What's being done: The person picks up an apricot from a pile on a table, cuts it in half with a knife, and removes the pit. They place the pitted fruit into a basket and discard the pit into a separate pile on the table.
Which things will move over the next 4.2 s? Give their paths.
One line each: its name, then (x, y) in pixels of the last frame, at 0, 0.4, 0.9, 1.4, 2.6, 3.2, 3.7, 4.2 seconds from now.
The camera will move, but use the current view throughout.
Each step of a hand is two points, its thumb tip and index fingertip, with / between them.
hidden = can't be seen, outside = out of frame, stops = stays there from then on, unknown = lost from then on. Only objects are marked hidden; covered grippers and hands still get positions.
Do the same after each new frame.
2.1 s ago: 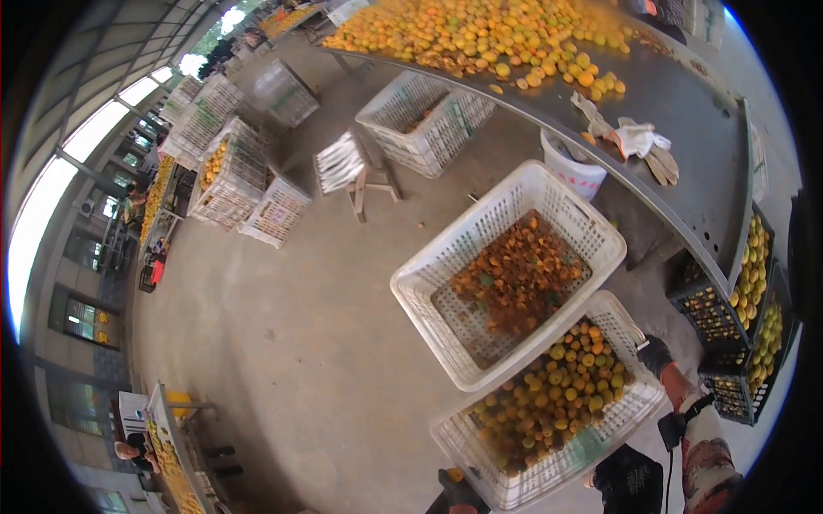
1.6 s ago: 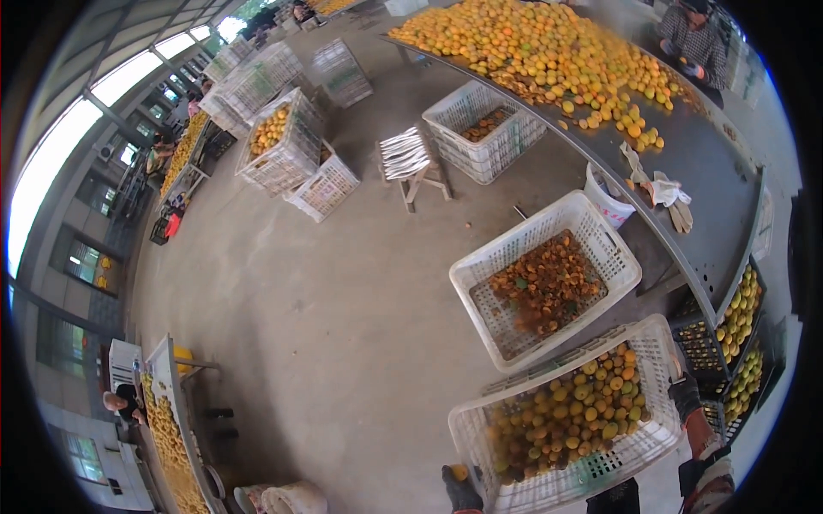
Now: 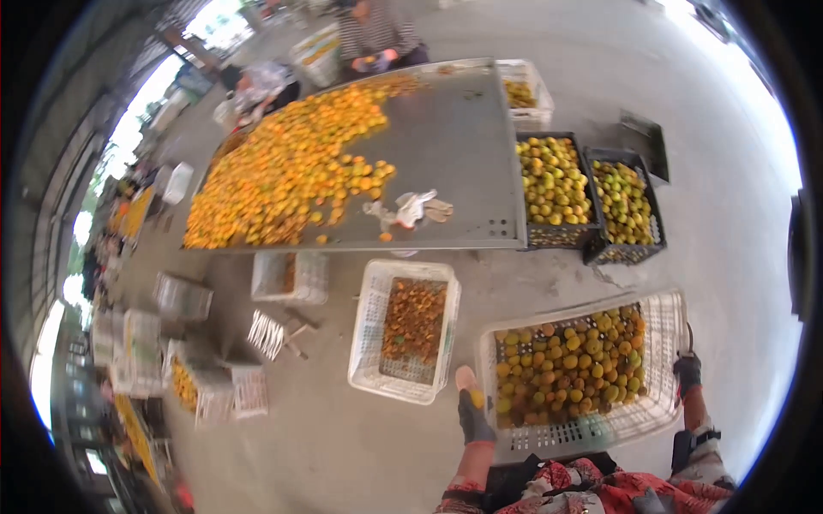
white basket of greenish apricots: (579, 373) (554, 350) (561, 344) (547, 339) (528, 352) stops
curved pitting knife: (689, 339) (661, 305) (653, 288) (605, 264) (619, 216) (697, 353) (619, 479) (618, 494)
yellow apricot: (476, 398) (457, 350) (490, 351) (495, 372) (541, 374) (568, 444) outside outside
left hand: (458, 397)/(467, 394) (443, 342)/(457, 343) (480, 344)/(498, 338) (488, 349)/(500, 346) (535, 365)/(542, 366) (571, 448)/(563, 433) outside outside
right hand: (673, 361)/(674, 354) (659, 328)/(660, 324) (650, 299)/(649, 293) (609, 273)/(608, 269) (622, 224)/(621, 200) (688, 381)/(692, 351) (601, 504)/(637, 469) (596, 513)/(627, 488)

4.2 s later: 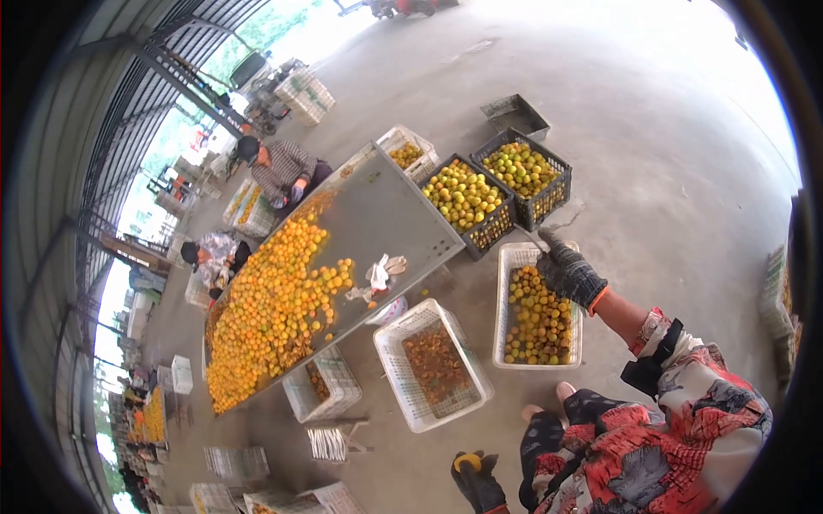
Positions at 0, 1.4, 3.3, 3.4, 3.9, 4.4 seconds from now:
curved pitting knife: (532, 238) (280, 418) (205, 361) (205, 359) (209, 366) (236, 356)
yellow apricot: (468, 461) (267, 513) (186, 387) (191, 383) (199, 372) (230, 361)
left hand: (466, 464)/(463, 455) (264, 513)/(269, 510) (185, 389)/(188, 386) (189, 383)/(193, 382) (197, 374)/(199, 373) (227, 361)/(231, 360)
right hand: (540, 261)/(536, 232) (287, 429)/(279, 419) (203, 367)/(207, 365) (204, 366)/(207, 364) (208, 369)/(209, 369) (235, 357)/(237, 357)

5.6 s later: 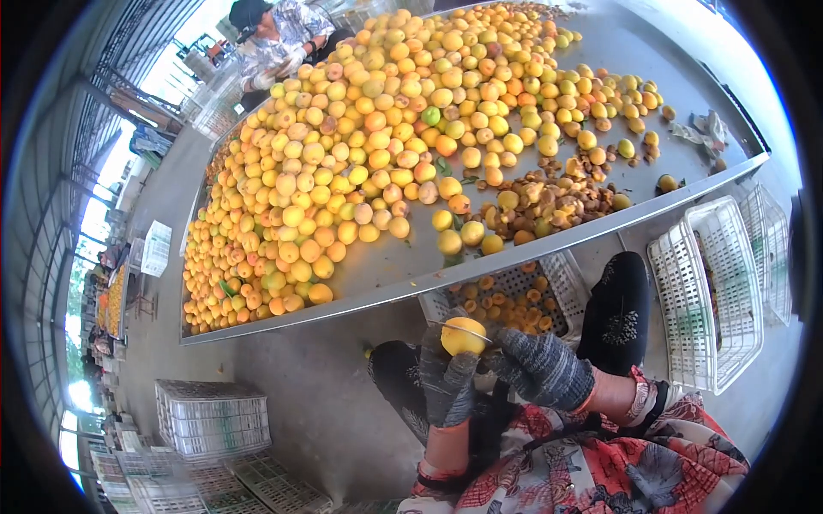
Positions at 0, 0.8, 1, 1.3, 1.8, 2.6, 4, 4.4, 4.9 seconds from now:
curved pitting knife: (468, 332) (479, 314) (472, 299) (470, 291) (471, 295) (480, 286) (523, 249) (527, 247) (568, 196)
yellow apricot: (463, 337) (473, 324) (470, 309) (467, 301) (471, 305) (483, 293) (507, 292) (510, 280) (478, 306)
left hand: (464, 356)/(443, 321) (479, 330)/(476, 309) (448, 320)/(463, 292) (467, 306)/(465, 287) (466, 317)/(461, 285) (477, 300)/(471, 274) (476, 297)/(488, 290) (518, 314)/(493, 281) (468, 302)/(473, 286)
right hand: (503, 365)/(498, 341) (511, 372)/(496, 334) (501, 355)/(496, 316) (504, 341)/(490, 307) (520, 345)/(495, 317) (527, 320)/(509, 306) (519, 277)/(514, 253) (526, 288)/(512, 273) (545, 244)/(531, 234)

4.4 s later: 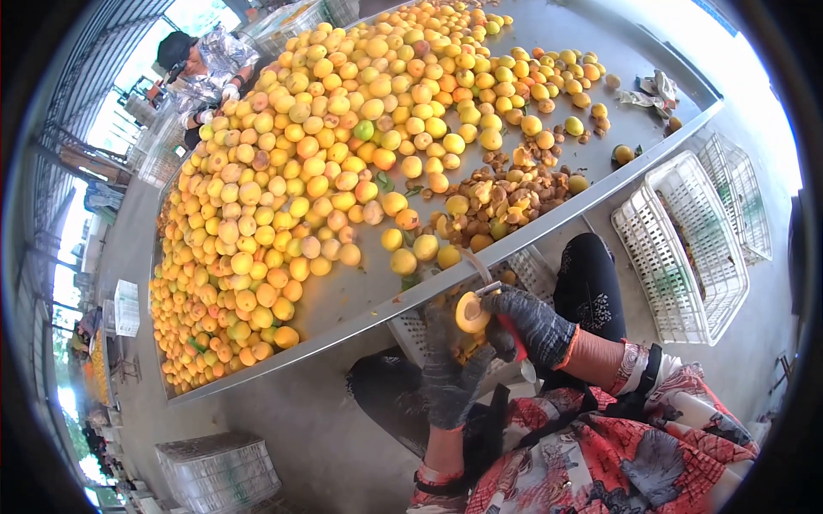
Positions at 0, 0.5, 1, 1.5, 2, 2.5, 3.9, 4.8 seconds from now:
curved pitting knife: (485, 276) (522, 217) (542, 227) (519, 217) (487, 325) (452, 350) (368, 244) (384, 341)
yellow apricot: (472, 315) (443, 350) (469, 343) (473, 345) hidden hidden (366, 284) (371, 343)
left hand: (488, 348)/(454, 317) (431, 350)/(433, 328) (465, 336)/(463, 325) (495, 334)/(473, 319) (505, 330)/(494, 311) (458, 326)/(469, 315) (378, 318)/(386, 293) (356, 356)/(368, 322)
right hand: (491, 323)/(473, 306) (503, 280)/(486, 268) (490, 265)/(481, 245) (488, 255)/(479, 241) (467, 334)/(452, 305) (471, 348)/(446, 325) (370, 281)/(366, 260) (418, 377)/(405, 353)

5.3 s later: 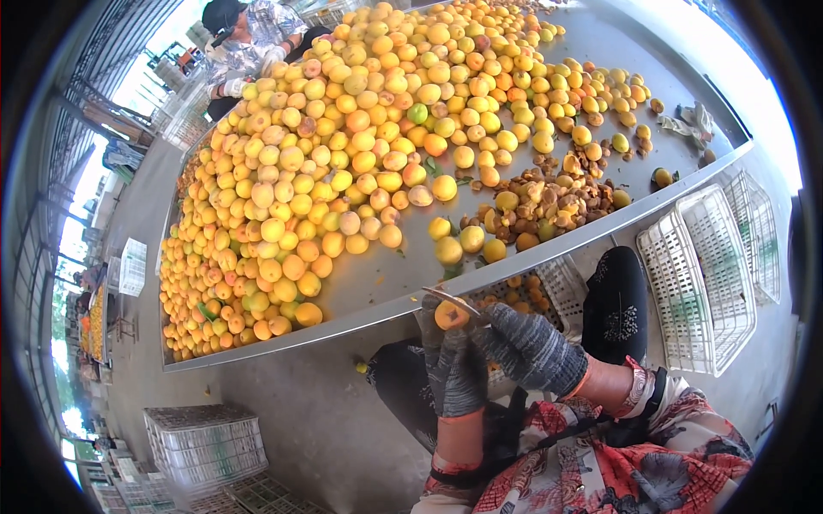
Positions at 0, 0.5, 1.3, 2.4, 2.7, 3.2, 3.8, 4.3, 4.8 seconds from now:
curved pitting knife: (460, 303) (456, 312) (449, 310) (466, 313) (468, 313) (482, 312) (476, 314) (489, 312) (469, 329)
yellow apricot: (451, 314) (446, 317) (446, 318) (468, 318) (466, 310) (456, 317) (491, 344) (499, 344) (458, 332)
left hand: (451, 324)/(446, 300) (448, 323)/(439, 305) (446, 324)/(444, 309) (475, 321)/(467, 307) (450, 307)/(472, 294) (461, 317)/(460, 308) (479, 337)/(485, 325) (475, 332)/(495, 327) (439, 335)/(458, 313)
right hand: (490, 344)/(479, 317) (490, 351)/(483, 330) (485, 347)/(469, 320) (503, 355)/(484, 332) (504, 347)/(489, 320) (507, 355)/(496, 337) (495, 364)/(472, 317) (508, 362)/(486, 330) (509, 378)/(492, 345)

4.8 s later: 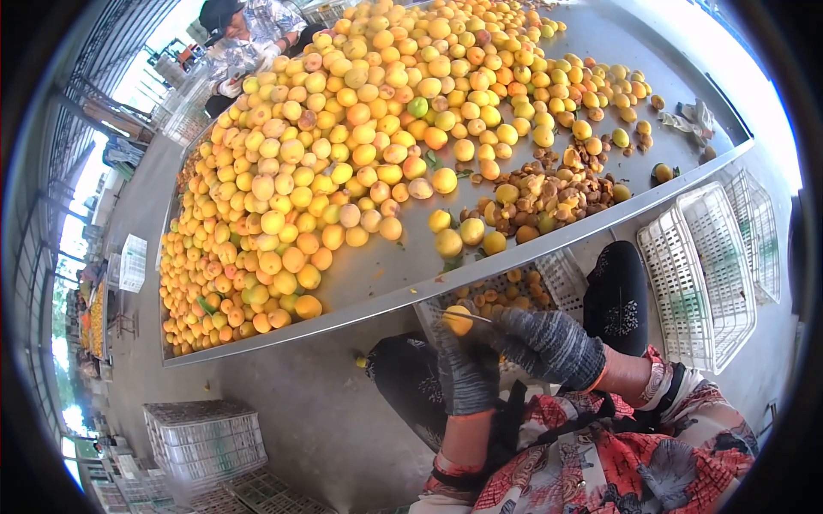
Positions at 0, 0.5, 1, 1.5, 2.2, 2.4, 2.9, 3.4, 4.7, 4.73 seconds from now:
curved pitting knife: (468, 316) (469, 318) (480, 312) (528, 291) (591, 260) (605, 270) (623, 272) (661, 284) (647, 176) (644, 171)
yellow apricot: (457, 320) (465, 320) (480, 315) (495, 299) hidden hidden hidden hidden hidden hidden
left hand: (438, 322)/(457, 301) (461, 325)/(464, 310) (480, 318)/(487, 315) (488, 307)/(484, 301) (571, 301)/(562, 299) (588, 298)/(579, 296) (603, 309)/(596, 306) (623, 320)/(615, 316) (595, 221)/(595, 223) (595, 216)/(595, 219)
right hand: (509, 366)/(492, 332) (499, 348)/(488, 328) (510, 340)/(502, 320) (522, 332)/(518, 310) (604, 313)/(593, 270) (620, 321)/(609, 279) (639, 321)/(622, 288) (671, 319)/(656, 293) (654, 186)/(639, 183) (653, 180)/(637, 179)

